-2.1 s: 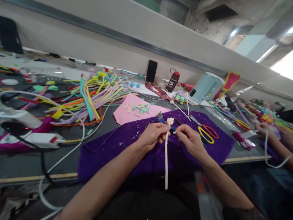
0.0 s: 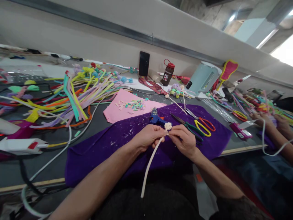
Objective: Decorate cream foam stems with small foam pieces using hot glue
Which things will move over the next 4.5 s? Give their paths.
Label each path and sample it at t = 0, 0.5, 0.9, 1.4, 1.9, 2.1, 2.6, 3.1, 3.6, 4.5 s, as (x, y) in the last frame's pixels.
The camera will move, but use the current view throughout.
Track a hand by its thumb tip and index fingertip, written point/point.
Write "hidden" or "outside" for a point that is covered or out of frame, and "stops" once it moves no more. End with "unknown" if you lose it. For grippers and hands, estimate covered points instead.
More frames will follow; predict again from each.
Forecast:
cream stem with flower head: (153, 155) (145, 153) (146, 156) (145, 156) (145, 157) (145, 156) (150, 150) (152, 148) (146, 148) (136, 145)
blue hot glue gun: (157, 119) (157, 119) (157, 119) (157, 119) (157, 119) (157, 119) (157, 119) (157, 119) (157, 119) (185, 108)
left hand: (169, 132)/(164, 139) (168, 138)/(166, 142) (168, 139)/(167, 143) (168, 140)/(167, 143) (168, 140)/(166, 143) (167, 138)/(166, 142) (168, 130)/(167, 134) (168, 129)/(168, 134) (164, 126)/(160, 129) (159, 121)/(157, 125)
right hand: (172, 136)/(169, 135) (179, 131)/(176, 132) (175, 133)/(172, 135) (174, 134)/(172, 137) (174, 133)/(171, 136) (178, 131)/(171, 131) (174, 132)/(172, 135) (164, 135)/(163, 141) (172, 133)/(171, 136) (186, 107)/(176, 106)

